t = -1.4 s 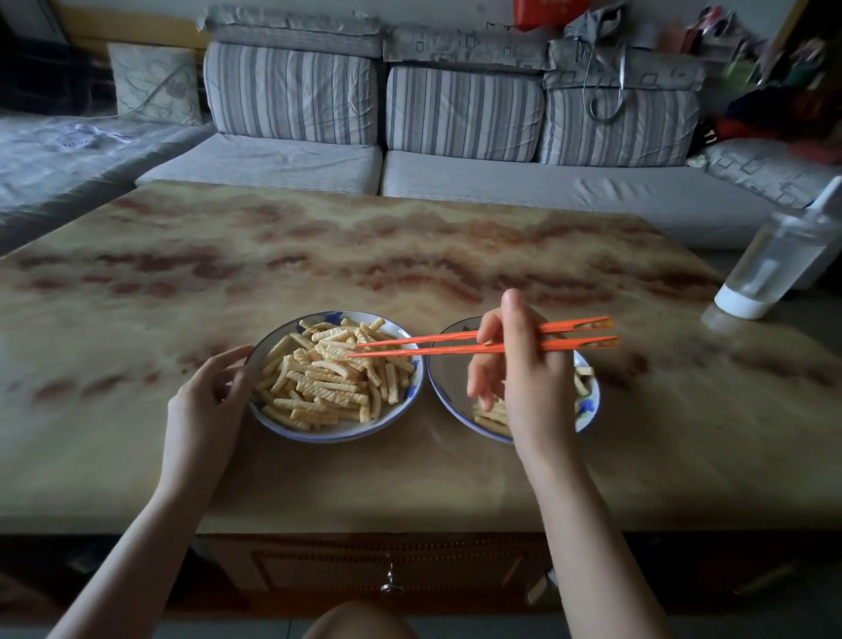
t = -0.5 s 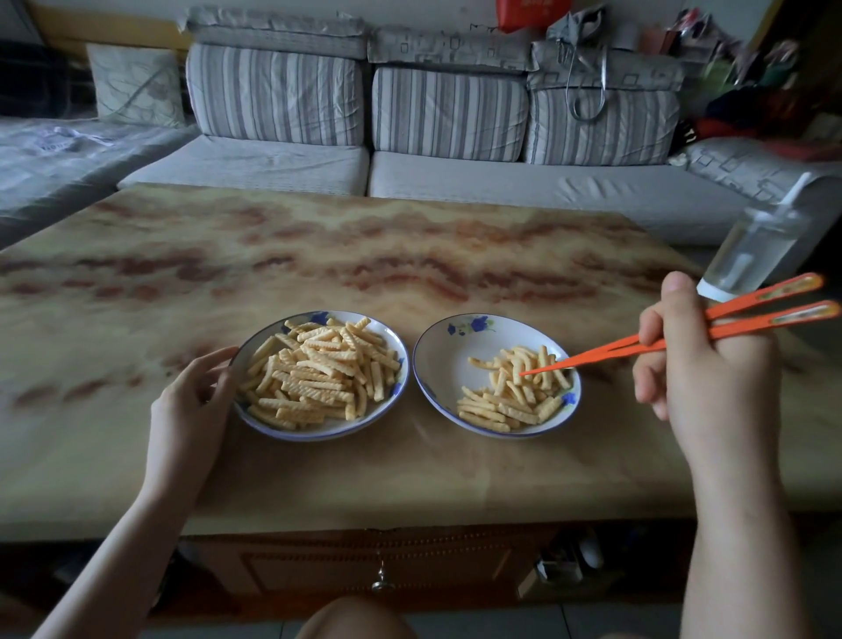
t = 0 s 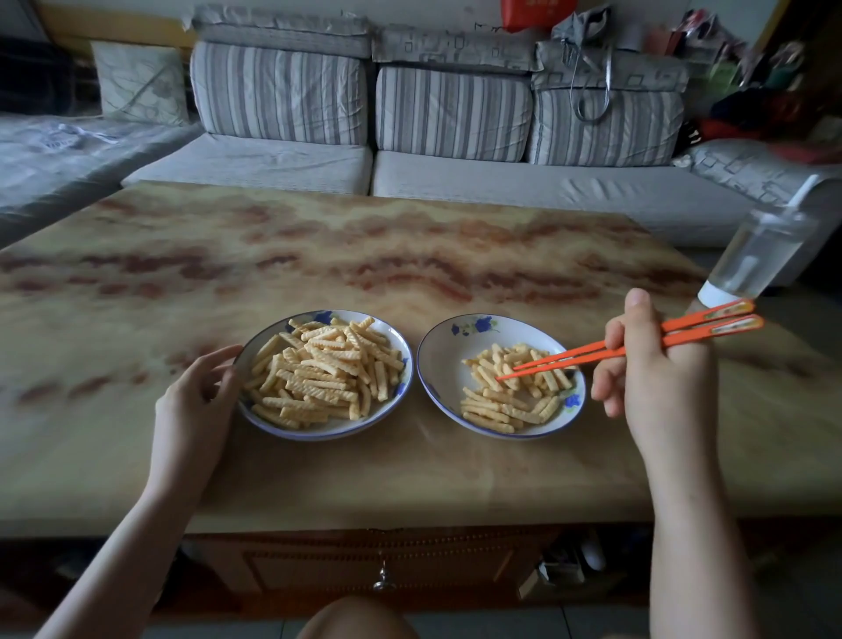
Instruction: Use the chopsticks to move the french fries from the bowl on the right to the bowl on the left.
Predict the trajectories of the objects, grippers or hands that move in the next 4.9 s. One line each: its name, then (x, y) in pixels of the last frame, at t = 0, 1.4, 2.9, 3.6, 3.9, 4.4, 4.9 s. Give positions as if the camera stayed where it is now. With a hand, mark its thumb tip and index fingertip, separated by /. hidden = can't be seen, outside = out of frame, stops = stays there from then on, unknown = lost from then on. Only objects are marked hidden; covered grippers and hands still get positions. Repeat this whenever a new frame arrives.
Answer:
orange chopsticks: (631, 343) (492, 335) (582, 339) (423, 343) (426, 341) (607, 336) (559, 340)
crinkle-cut french fry: (489, 378) (354, 339) hidden hidden hidden hidden hidden
pair of crinkle-cut french fries: hidden hidden (439, 345) (318, 340) (318, 340) hidden hidden
right hand: (640, 291)/(612, 352) (523, 292)/(493, 340) (612, 292)/(578, 342) (434, 303)/(412, 350) (439, 302)/(417, 346) (634, 292)/(599, 336) (574, 298)/(541, 343)

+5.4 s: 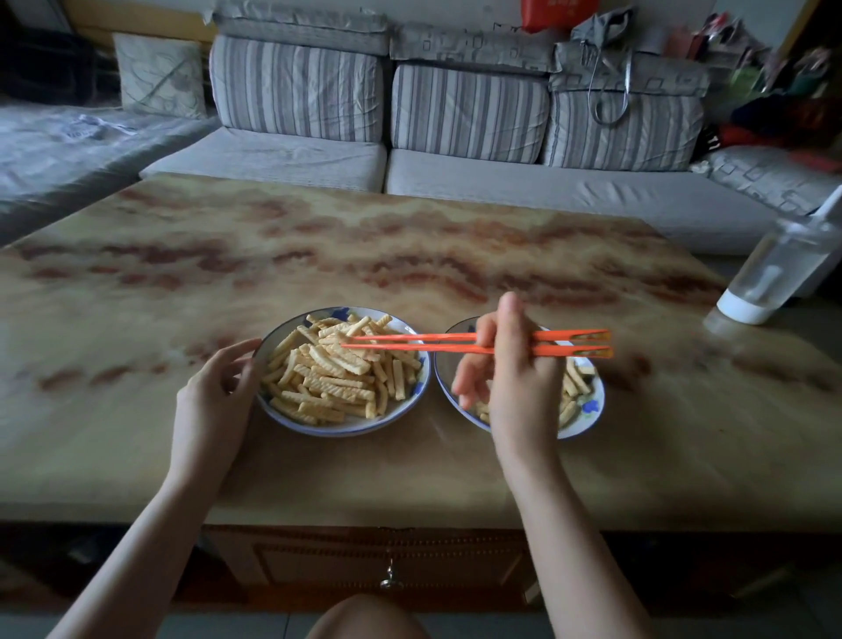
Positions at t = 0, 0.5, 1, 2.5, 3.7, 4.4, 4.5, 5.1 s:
orange chopsticks: (479, 343) (454, 345) (650, 355) (513, 341) (655, 360) (458, 352) (451, 354) (667, 346)
crinkle-cut french fry: hidden hidden (515, 377) (376, 328) hidden hidden hidden hidden
crinkle-cut french fry: hidden hidden hidden hidden (516, 366) (334, 351) (335, 353) hidden
right hand: (512, 300)/(482, 350) (480, 305)/(450, 350) (667, 305)/(640, 355) (539, 296)/(507, 344) (684, 313)/(644, 360) (484, 307)/(455, 356) (474, 307)/(447, 355) (701, 303)/(657, 344)

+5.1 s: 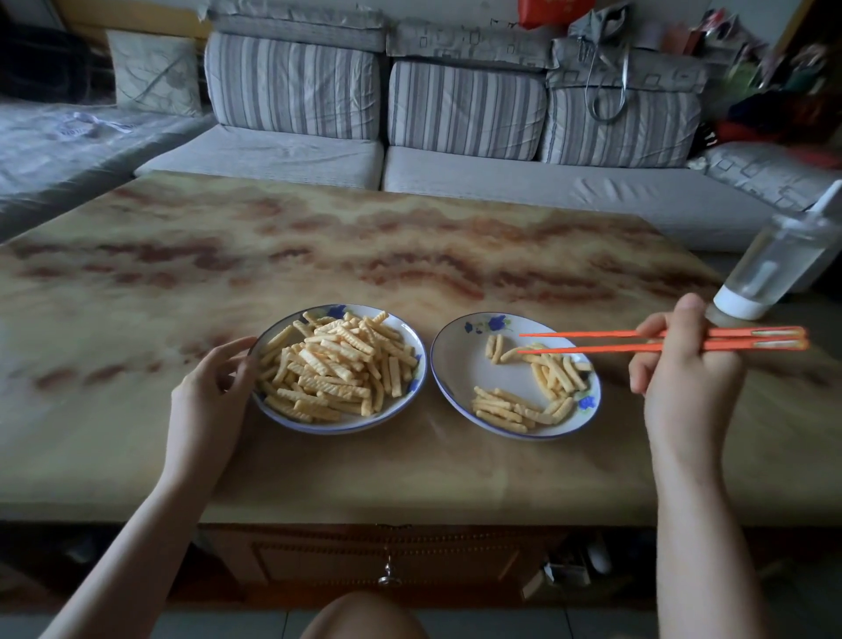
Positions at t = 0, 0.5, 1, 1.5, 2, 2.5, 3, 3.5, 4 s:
orange chopsticks: (663, 341) (637, 334) (483, 337) (588, 329) (605, 338) (556, 328) (445, 342) (609, 325) (598, 335)
crinkle-cut french fry: (518, 352) (487, 325) (347, 331) hidden hidden hidden hidden hidden hidden
short french fry: (499, 348) (499, 348) (499, 348) (499, 348) (480, 337) (401, 315) (328, 337) hidden hidden
right hand: (697, 298)/(653, 340) (675, 291)/(637, 333) (512, 294)/(479, 340) (619, 288)/(577, 328) (632, 295)/(599, 338) (600, 288)/(563, 327) (464, 302)/(438, 346) (655, 283)/(601, 322) (637, 294)/(593, 332)

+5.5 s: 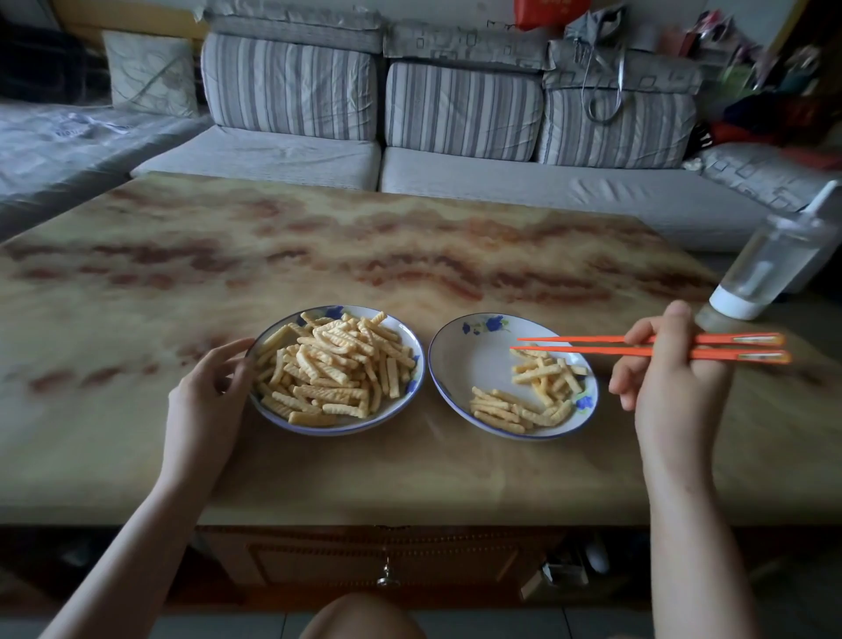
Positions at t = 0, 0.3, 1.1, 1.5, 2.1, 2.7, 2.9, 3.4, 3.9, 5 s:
orange chopsticks: (653, 345) (641, 350) (513, 352) (556, 344) (638, 349) (627, 351) (628, 350) (528, 344) (608, 336) (511, 347)
crinkle-cut french fry: (531, 353) (530, 351) (363, 361) hidden hidden hidden hidden hidden hidden hidden
crinkle-cut french fry: hidden hidden hidden hidden (523, 355) (521, 353) (522, 353) (374, 337) hidden hidden
crinkle-cut french fry: hidden hidden hidden hidden hidden hidden hidden hidden (524, 355) (368, 344)
right hand: (679, 305)/(635, 347) (666, 307)/(624, 352) (553, 301)/(522, 348) (600, 299)/(564, 339) (661, 307)/(624, 351) (643, 305)/(608, 355) (645, 306)/(611, 354) (580, 301)/(547, 344) (648, 300)/(603, 333) (565, 303)/(525, 342)

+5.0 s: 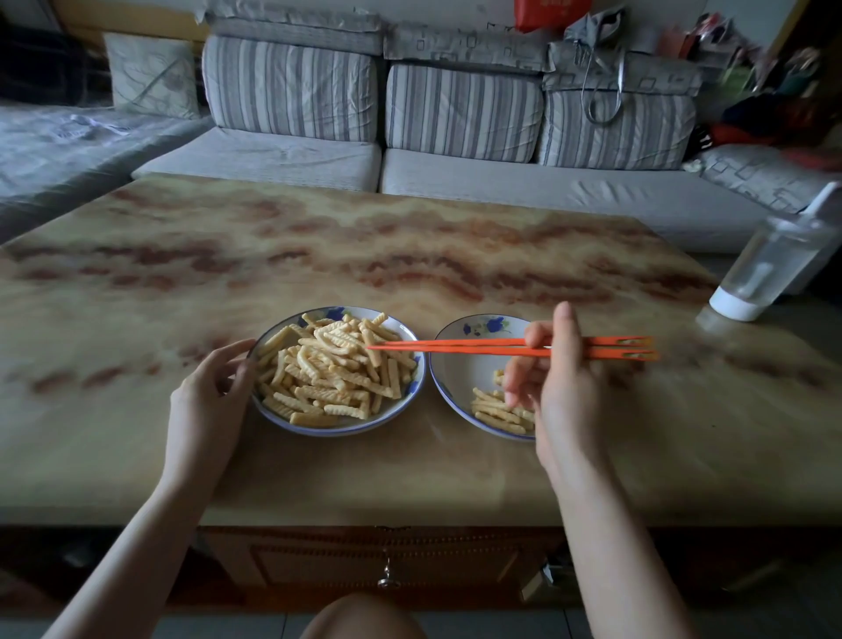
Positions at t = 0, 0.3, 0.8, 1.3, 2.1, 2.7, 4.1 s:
orange chopsticks: (512, 348) (486, 356) (632, 346) (668, 362) (501, 356) (653, 352) (541, 345)
crinkle-cut french fry: (370, 345) (355, 364) hidden hidden hidden hidden hidden
crinkle-cut french fry: (518, 378) (518, 378) (518, 378) (521, 380) (366, 369) (368, 375) hidden
crinkle-cut french fry: hidden hidden hidden (512, 369) (512, 369) (512, 369) (401, 353)
right hand: (565, 304)/(526, 343) (521, 306)/(484, 353) (673, 305)/(628, 344) (701, 314)/(661, 358) (544, 307)/(514, 349) (696, 314)/(654, 348) (592, 302)/(556, 338)

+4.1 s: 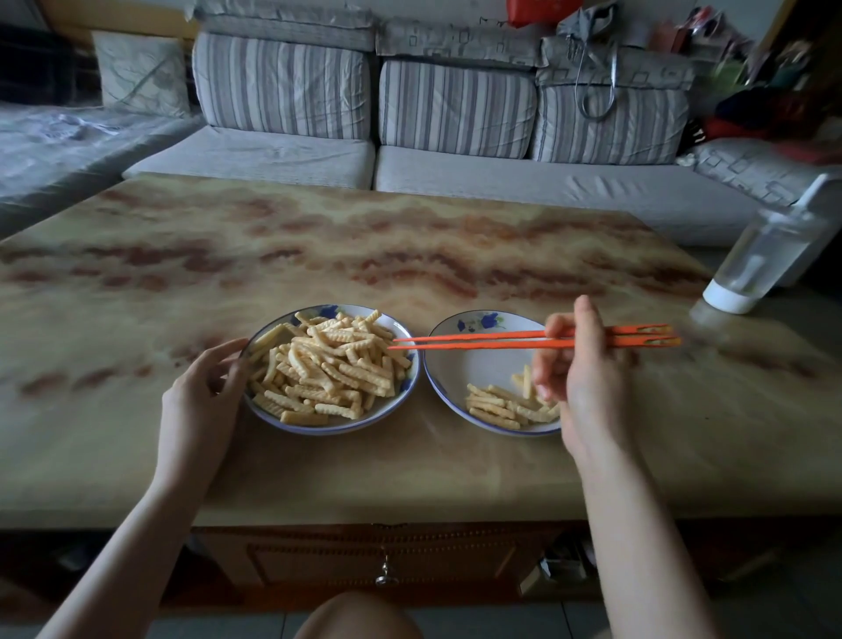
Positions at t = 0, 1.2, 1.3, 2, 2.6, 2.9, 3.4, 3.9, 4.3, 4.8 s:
orange chopsticks: (534, 340) (713, 365) (709, 364) (651, 345) (478, 349) (481, 348) (674, 351) (665, 357) (651, 357) (577, 339)
pair of crinkle-cut french fries: hidden (556, 365) (553, 364) (481, 327) (340, 361) hidden hidden hidden hidden hidden
long french fry: (528, 382) (528, 382) (528, 382) (528, 382) (528, 382) (528, 382) (528, 382) (531, 380) (531, 374) (434, 326)
right hand: (584, 296)/(549, 333) (754, 315)/(698, 363) (750, 315)/(692, 361) (704, 305)/(664, 342) (519, 298)/(487, 348) (521, 298)/(488, 347) (700, 299)/(651, 354) (683, 303)/(636, 362) (679, 305)/(627, 358) (625, 297)/(581, 340)

